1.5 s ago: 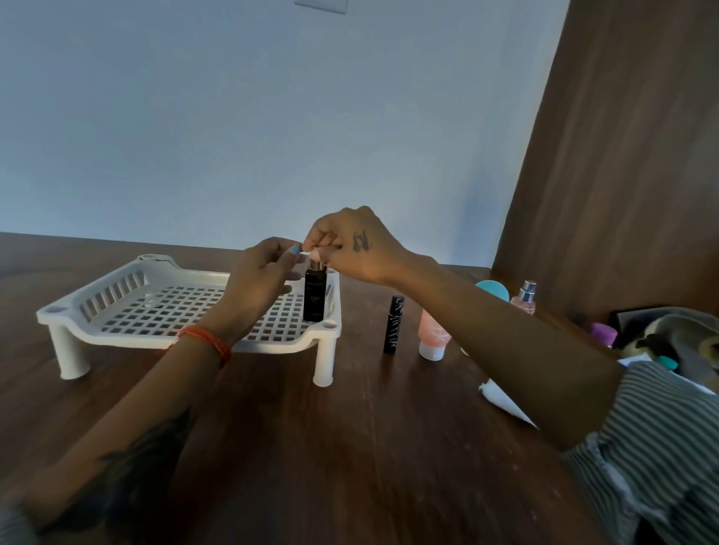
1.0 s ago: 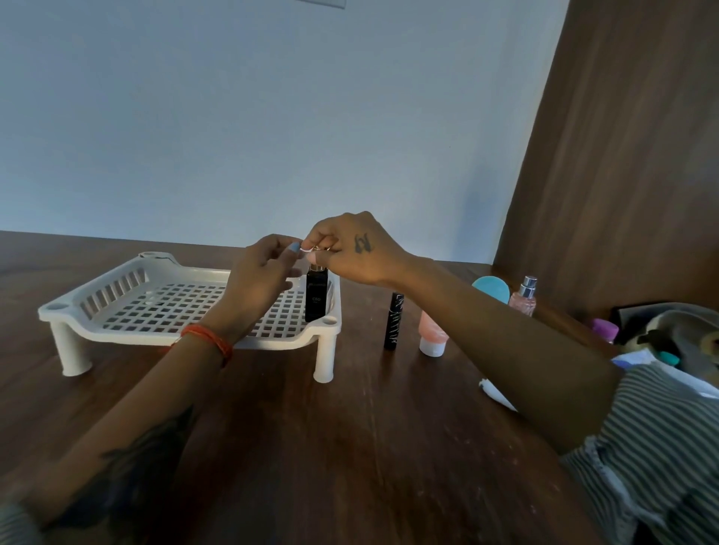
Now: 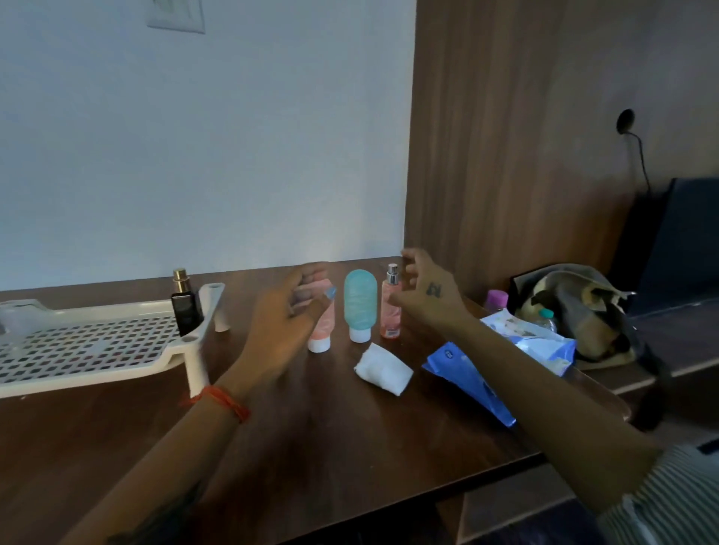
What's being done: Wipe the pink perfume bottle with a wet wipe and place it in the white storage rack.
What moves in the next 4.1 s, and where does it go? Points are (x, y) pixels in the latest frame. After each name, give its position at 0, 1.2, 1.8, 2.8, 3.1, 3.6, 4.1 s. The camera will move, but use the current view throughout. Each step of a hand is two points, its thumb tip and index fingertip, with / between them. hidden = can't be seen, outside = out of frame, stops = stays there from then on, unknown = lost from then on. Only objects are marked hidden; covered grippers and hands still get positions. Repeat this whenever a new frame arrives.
pink perfume bottle with silver top: (391, 305) (332, 358) (330, 354) (317, 351) stops
folded white wet wipe: (384, 370) (384, 370) (361, 403) (342, 327) (325, 339) (332, 334) (326, 352)
left hand: (326, 292)/(325, 263) (325, 313)/(337, 291) (329, 321)/(337, 297) (318, 308)/(316, 299) stops
right hand: (386, 293)/(401, 250) (322, 355)/(327, 329) (352, 393)/(368, 388) (346, 317)/(350, 309) (327, 329)/(329, 324) (335, 318)/(339, 315) (333, 338)/(337, 332)

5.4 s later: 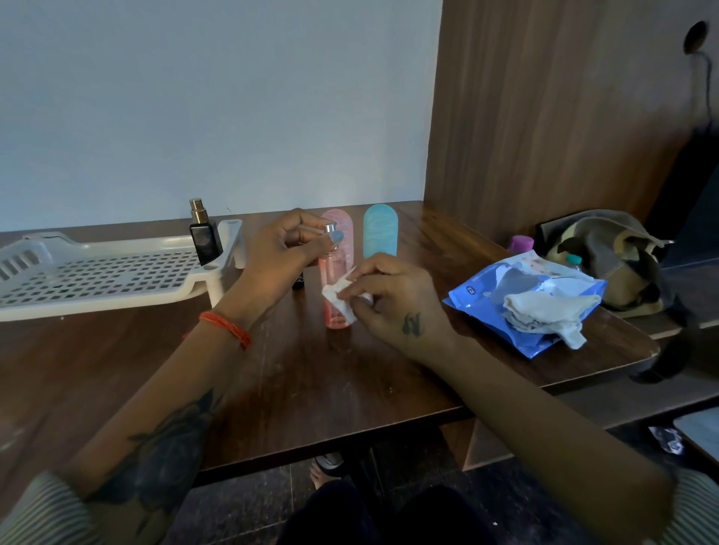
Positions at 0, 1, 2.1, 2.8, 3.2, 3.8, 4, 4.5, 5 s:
folded white wet wipe: (340, 298) (342, 287) (354, 254) (358, 263) (358, 261) (358, 259) (363, 260) (353, 263) (353, 262)
right hand: (354, 290)/(347, 284) (355, 290)/(347, 275) (364, 253)/(367, 241) (368, 255)/(373, 247) (367, 248)/(366, 240) (355, 259)/(359, 244) (370, 251)/(368, 242) (362, 256)/(362, 245) (353, 254)/(353, 247)

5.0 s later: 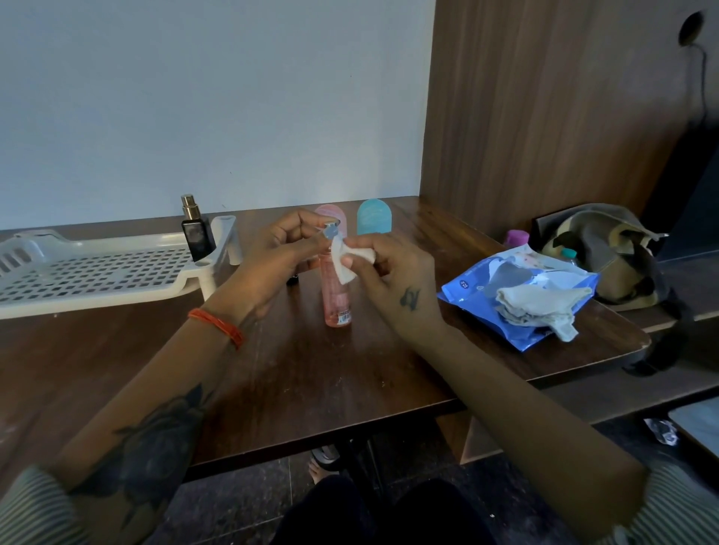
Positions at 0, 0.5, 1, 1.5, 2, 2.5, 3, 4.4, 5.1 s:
folded white wet wipe: (346, 257) (360, 255) (349, 257) (337, 270) (329, 309) (332, 295) (338, 274) (346, 284) (334, 262)
left hand: (333, 233)/(336, 225) (335, 232)/(344, 217) (334, 231)/(343, 215) (328, 234)/(336, 219) (329, 231)/(335, 217) (327, 231)/(334, 209) (334, 241)/(342, 216) (332, 241)/(342, 207) (330, 228)/(339, 206)
right hand: (345, 249)/(346, 242) (369, 244)/(367, 239) (360, 240)/(359, 235) (342, 267)/(340, 252) (336, 313)/(332, 300) (342, 296)/(339, 286) (350, 269)/(347, 265) (356, 276)/(353, 270) (346, 261)/(338, 249)

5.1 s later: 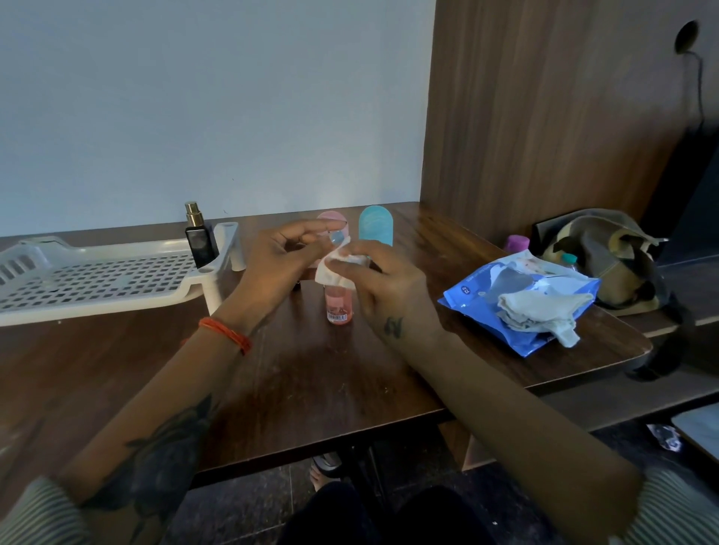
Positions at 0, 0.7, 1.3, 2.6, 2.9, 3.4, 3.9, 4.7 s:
pink perfume bottle with silver top: (338, 282) (338, 281) (340, 281) (336, 279) (340, 277) (341, 275) (344, 276) (328, 245)
folded white wet wipe: (336, 269) (339, 267) (341, 271) (338, 317) (353, 286) (356, 295) (362, 266) (359, 280)
left hand: (333, 234)/(342, 213) (334, 234)/(346, 220) (332, 237)/(346, 220) (346, 254)/(348, 220) (343, 251)/(347, 219) (339, 250)/(348, 212) (352, 273)/(351, 216) (331, 235)/(303, 174)
right hand: (348, 267)/(341, 255) (357, 257)/(346, 252) (356, 267)/(346, 261) (355, 317)/(345, 310) (363, 283)/(355, 270) (359, 289)/(354, 279) (360, 256)/(358, 248) (361, 283)/(367, 268)

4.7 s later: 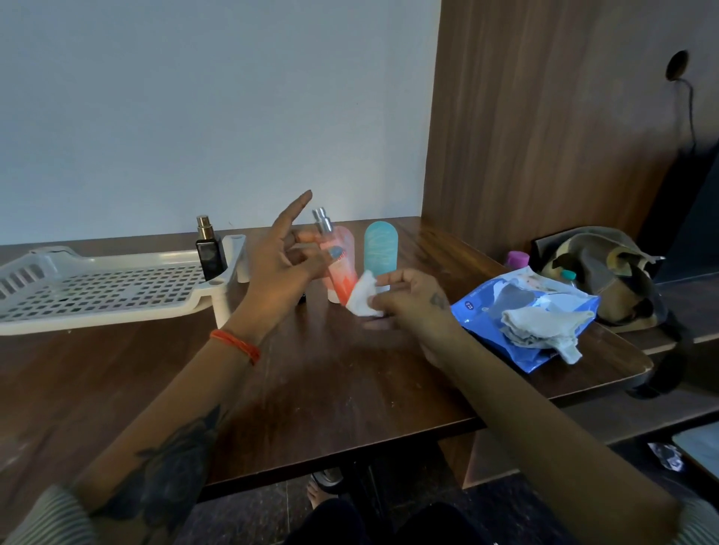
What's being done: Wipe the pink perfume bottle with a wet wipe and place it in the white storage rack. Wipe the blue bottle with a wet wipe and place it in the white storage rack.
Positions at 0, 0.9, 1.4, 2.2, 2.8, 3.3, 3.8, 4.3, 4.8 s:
pink perfume bottle with silver top: (336, 260) (350, 290) (349, 294) (349, 289) (324, 253) (172, 173) (156, 238) (152, 249) (164, 253)
folded white wet wipe: (365, 294) (363, 257) (338, 267) (386, 332) stops
left hand: (339, 250)/(314, 191) (362, 287)/(341, 218) (361, 285)/(340, 222) (358, 284)/(338, 226) (335, 227)/(315, 206) (125, 135)/(133, 132) (125, 191)/(143, 203) (129, 196)/(147, 207) (166, 130)/(159, 112)
right hand: (367, 297)/(372, 282) (365, 254)/(358, 260) (340, 248)/(332, 236) (358, 258)/(361, 241) (329, 223)/(321, 218) (182, 130)/(182, 122) (158, 215)/(152, 203) (147, 221)/(152, 211) (204, 156)/(212, 135)

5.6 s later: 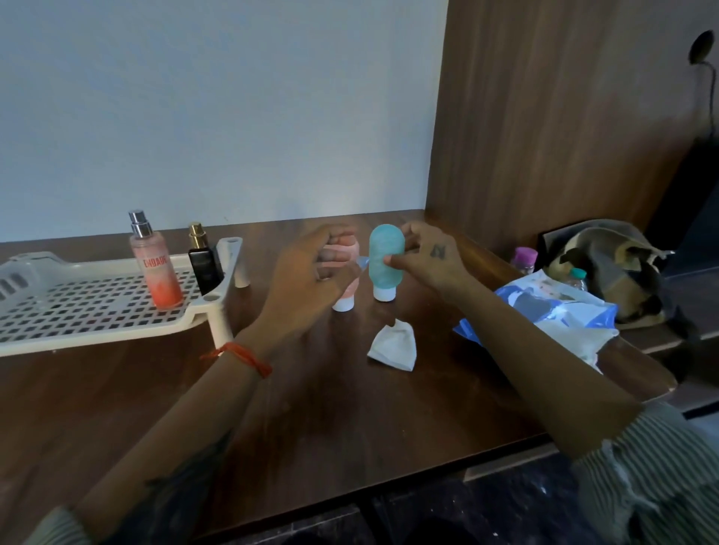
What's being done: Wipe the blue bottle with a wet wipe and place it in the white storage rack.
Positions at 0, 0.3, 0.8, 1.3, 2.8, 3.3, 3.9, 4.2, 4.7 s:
folded white wet wipe: (393, 346) (393, 346) (393, 346) (386, 326) (385, 254) (368, 270) (390, 260) (379, 268) (392, 268)
blue squeeze bottle with white cap: (386, 261) (380, 271) (360, 311) (362, 307) (377, 306) stops
left hand: (359, 260)/(353, 231) (381, 316)/(367, 209) (371, 344)/(378, 243) (376, 341)/(373, 245) (386, 338)/(385, 242) (389, 341)/(389, 247) (380, 338)/(383, 246) stops
right hand: (384, 254)/(395, 239) (379, 263)/(388, 243) (369, 283)/(374, 263) (383, 314)/(392, 314) (396, 264)/(395, 247) (375, 282)/(372, 262) (403, 265)/(394, 253) (390, 275)/(382, 262) (397, 277)/(390, 266)

